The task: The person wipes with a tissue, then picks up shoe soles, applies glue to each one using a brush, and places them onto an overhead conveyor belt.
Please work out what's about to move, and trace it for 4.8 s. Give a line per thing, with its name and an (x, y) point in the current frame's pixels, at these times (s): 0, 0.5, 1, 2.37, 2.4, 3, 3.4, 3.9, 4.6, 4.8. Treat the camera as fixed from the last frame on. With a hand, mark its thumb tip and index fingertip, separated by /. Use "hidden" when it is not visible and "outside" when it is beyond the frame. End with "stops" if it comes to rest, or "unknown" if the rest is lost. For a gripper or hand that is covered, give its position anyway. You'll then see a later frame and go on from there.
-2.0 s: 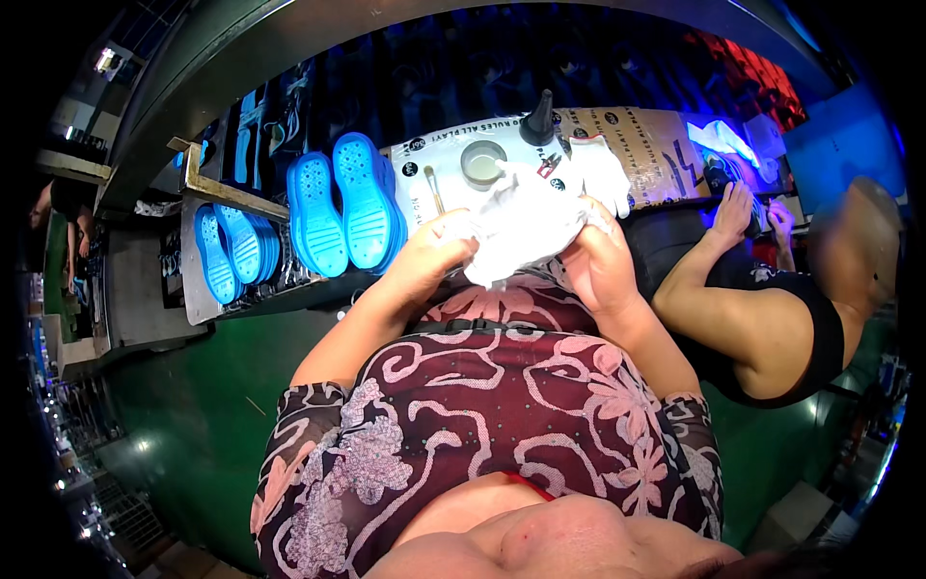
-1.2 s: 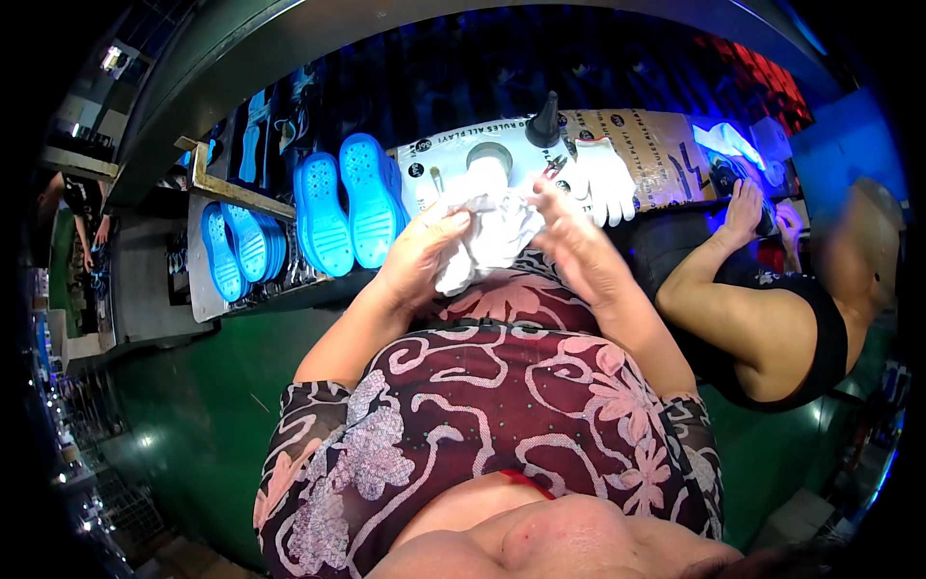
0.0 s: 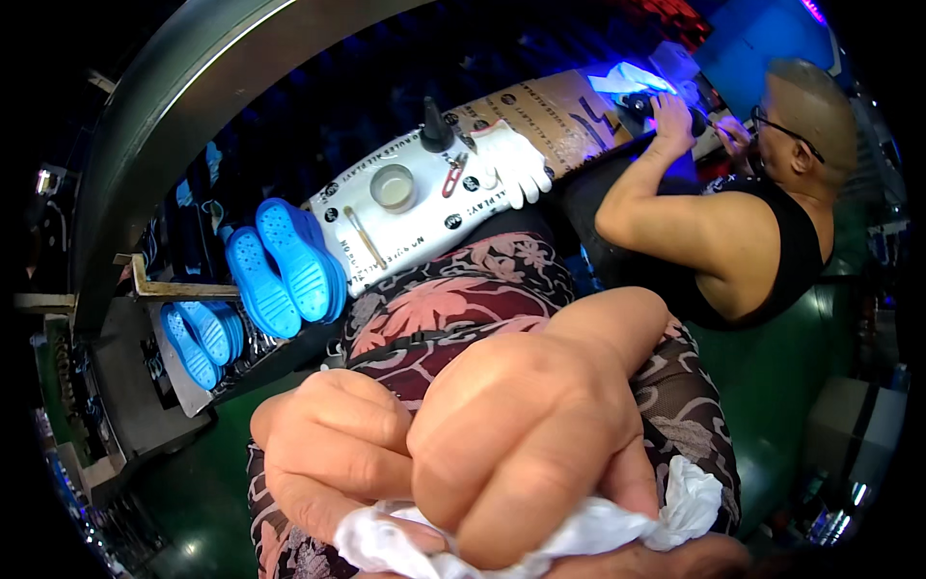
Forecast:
white tissue: (557, 538) (491, 521) (461, 545) (468, 504) (469, 503) (442, 495) (420, 474) (437, 401) (505, 401) (497, 428)
left hand: (375, 555)/(388, 522) (388, 486)/(401, 470) (358, 519)/(391, 460) (403, 481)/(412, 433) (401, 482)/(411, 432) (387, 493)/(387, 441) (382, 481)/(390, 428) (388, 455)/(383, 421) (452, 491)/(472, 478) (435, 497)/(458, 492)
right hand: (639, 545)/(456, 535) (640, 517)/(515, 519) (651, 457)/(454, 526) (568, 502)/(475, 506) (562, 502)/(470, 507) (511, 513)/(458, 508) (493, 487)/(465, 470) (461, 421)/(438, 411) (531, 381)/(509, 380) (504, 384)/(485, 385)

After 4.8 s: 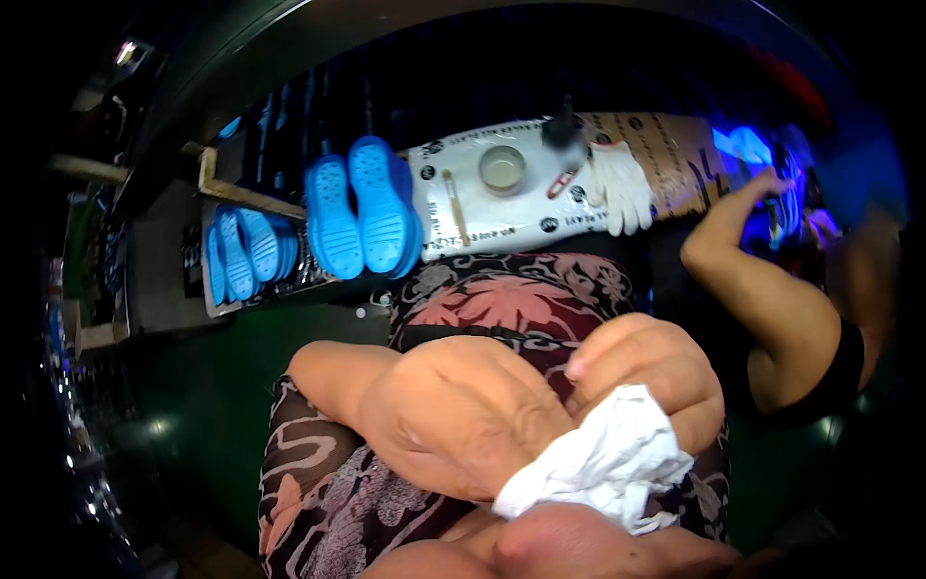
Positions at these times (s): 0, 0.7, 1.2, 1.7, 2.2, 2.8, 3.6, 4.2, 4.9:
white tissue: (605, 463) (637, 320) hidden hidden hidden hidden hidden hidden hidden
wooden-handled glue brush: (454, 206) (454, 206) (454, 206) (454, 206) (454, 206) (459, 184) (564, 161) (537, 160) (549, 156)
blue shoe sole: (379, 204) (379, 204) (379, 204) (379, 204) (379, 204) (379, 204) (407, 195) (407, 192) (405, 176)
left hand: (521, 512)/(543, 513) (516, 262)/(522, 250) (484, 255)/(492, 248) (475, 259)/(480, 253) (374, 219)/(356, 192) (388, 227)/(374, 213) (393, 241)/(405, 232) (394, 241)/(408, 236) (420, 233)/(425, 226)
right hand: (616, 421)/(605, 418) (652, 322)/(642, 311) (650, 356)/(650, 350) (648, 344)/(647, 339) (599, 262)/(592, 244) (477, 199)/(469, 192) (572, 163)/(563, 164) (532, 169)/(534, 166) (544, 163)/(544, 163)

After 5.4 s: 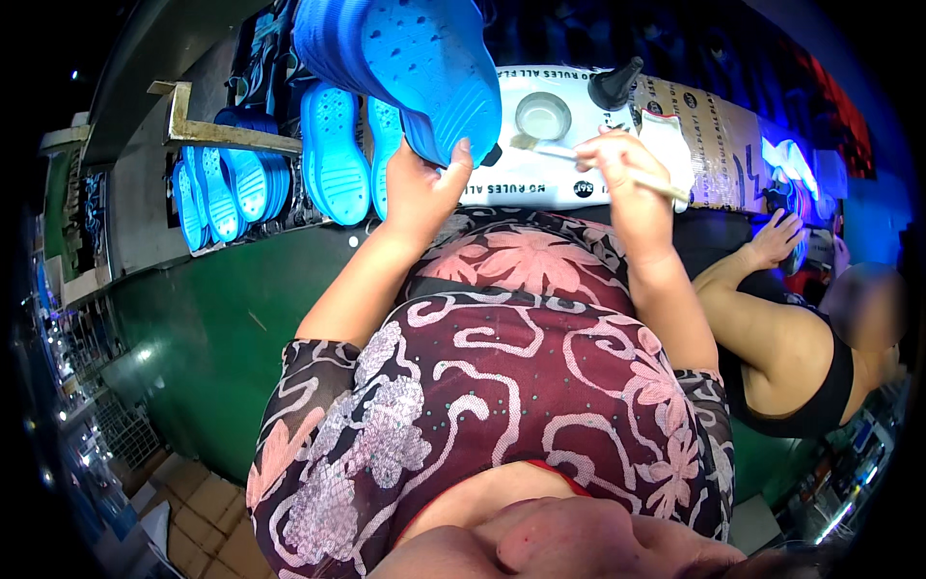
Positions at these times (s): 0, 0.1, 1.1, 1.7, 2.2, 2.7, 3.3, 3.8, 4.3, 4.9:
wooden-handled glue brush: (596, 165) (585, 178) (567, 194) (566, 200) (582, 189) (581, 186) (612, 183) (687, 221) (642, 201) (611, 155)
blue shoe sole: (428, 69) (435, 69) (443, 77) (426, 79) (425, 81) (440, 83) (455, 80) (785, 142) hidden hidden
left hand: (464, 144)/(448, 121) (469, 146)/(453, 121) (474, 157)/(457, 127) (475, 151)/(459, 127) (470, 150)/(452, 127) (473, 153)/(455, 125) (476, 160)/(461, 129) (629, 222)/(637, 141) unknown
right hand: (600, 150)/(581, 156) (585, 160)/(572, 164) (551, 189)/(550, 187) (550, 191)/(547, 192) (572, 171)/(563, 181) (565, 173)/(566, 179) (591, 162)/(589, 175) (672, 194)/(653, 200) (639, 180)/(620, 182) (611, 133)/(588, 143)

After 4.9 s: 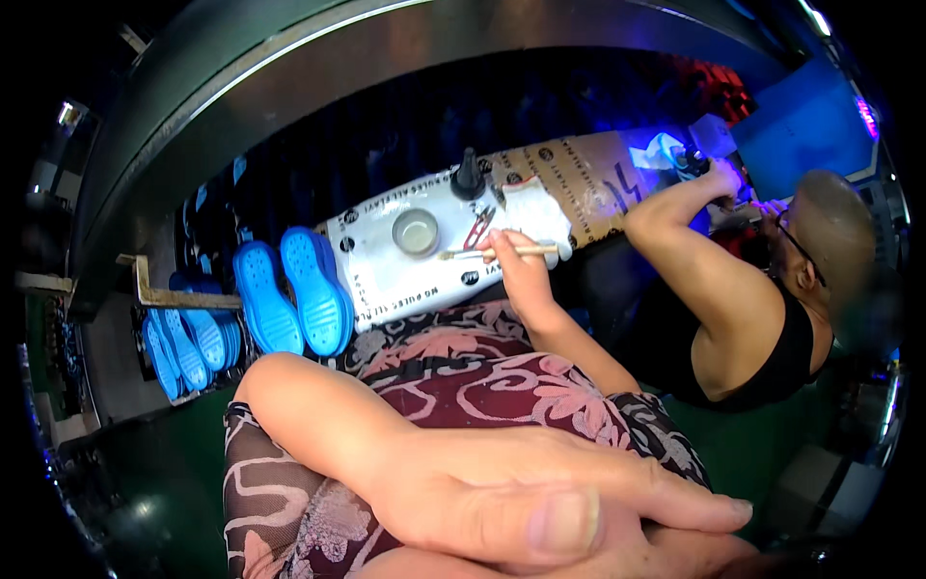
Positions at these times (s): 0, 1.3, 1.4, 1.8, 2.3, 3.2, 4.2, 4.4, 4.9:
wooden-handled glue brush: (501, 252) (438, 235) (442, 235) (457, 230) (447, 286) (441, 292) (467, 297) (496, 275) (536, 274)
blue shoe sole: (269, 301) (274, 309) (274, 310) (269, 288) (317, 231) (333, 242) (380, 247) (257, 207) (740, 2)
left hand: (415, 545)/(691, 504) (259, 335)/(255, 337) (265, 336)/(270, 337) (301, 329)/(293, 305) (355, 293)/(337, 272) (363, 302)/(339, 273) (375, 296)/(349, 277) (338, 291)/(303, 255) outside
right hand: (495, 233)/(481, 249) (425, 235)/(430, 235) (429, 234)/(433, 233) (442, 223)/(443, 230) (429, 274)/(430, 280) (417, 286)/(425, 288) (429, 282)/(438, 289) (473, 259)/(475, 270) (533, 256)/(522, 269)

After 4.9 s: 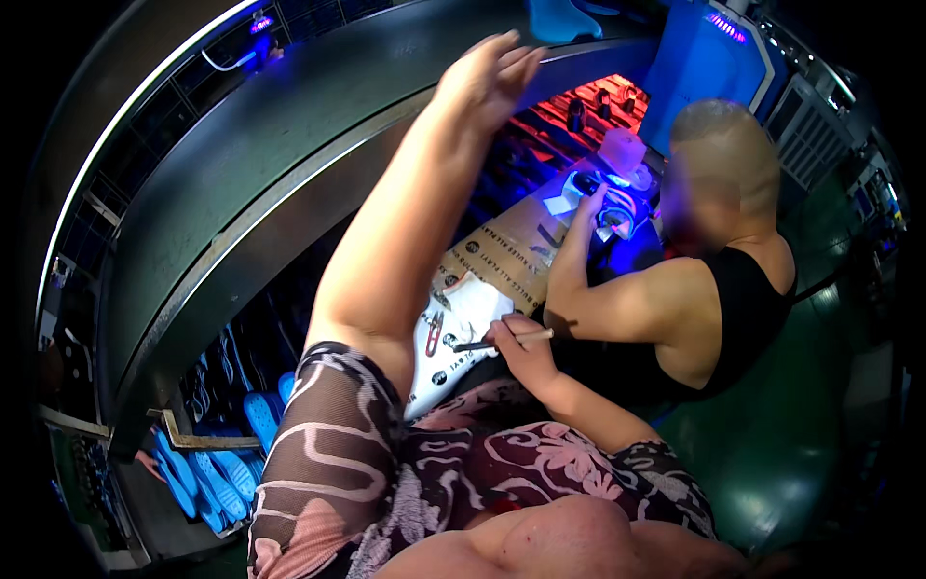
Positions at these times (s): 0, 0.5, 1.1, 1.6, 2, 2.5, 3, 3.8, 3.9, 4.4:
wooden-handled glue brush: (503, 340) (486, 356) (461, 344) (415, 374) (414, 388) (413, 395) (411, 401) (492, 333) (498, 337) (471, 353)
blue shoe sole: (336, 417) (336, 417) (322, 421) (287, 371) (300, 361) (296, 367) (290, 383) (271, 337) (372, 293) hidden
left hand: (509, 36)/(523, 47) (338, 357)/(330, 343) (313, 435)/(323, 427) (334, 414)/(311, 393) (347, 409)/(318, 385) (352, 412)/(322, 391) (349, 407)/(332, 391) (317, 431)/(323, 373) (380, 358)/(401, 285) (368, 178)/(392, 159)
right hand: (494, 326)/(492, 340) (475, 342)/(470, 357) (455, 322)/(452, 344) (396, 364)/(402, 376) (393, 383)/(405, 390) (391, 402)/(400, 401) (391, 402)/(400, 401) (465, 330)/(455, 344) (478, 334)/(470, 353) (462, 334)/(454, 352)

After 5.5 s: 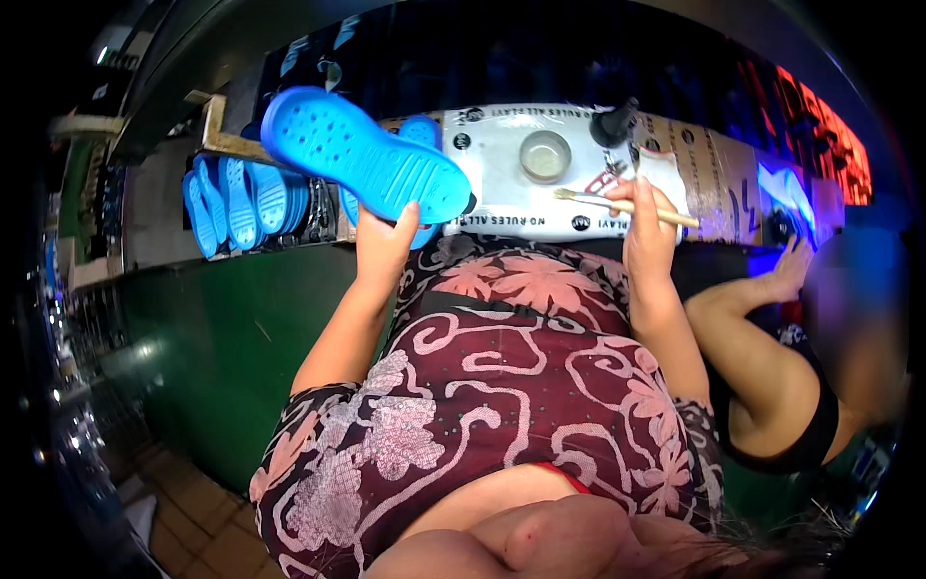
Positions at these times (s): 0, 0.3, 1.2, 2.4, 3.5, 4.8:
wooden-handled glue brush: (627, 207) (600, 225) (589, 235) (644, 233) (626, 235) (574, 143)
blue shoe sole: (368, 156) (434, 121) (470, 129) (444, 88) hidden hidden
blue shoe sole: (420, 136) (420, 136) (420, 136) (420, 136) (420, 136) (359, 128)
left hand: (415, 202)/(394, 176) (475, 193)/(452, 155) (487, 198)/(469, 152) (490, 173)/(463, 126) (427, 156)/(418, 138) (402, 195)/(394, 170)
right hand: (642, 180)/(611, 193) (594, 205)/(581, 215) (575, 224)/(575, 226) (645, 213)/(623, 220) (635, 215)/(609, 221) (568, 125)/(561, 137)

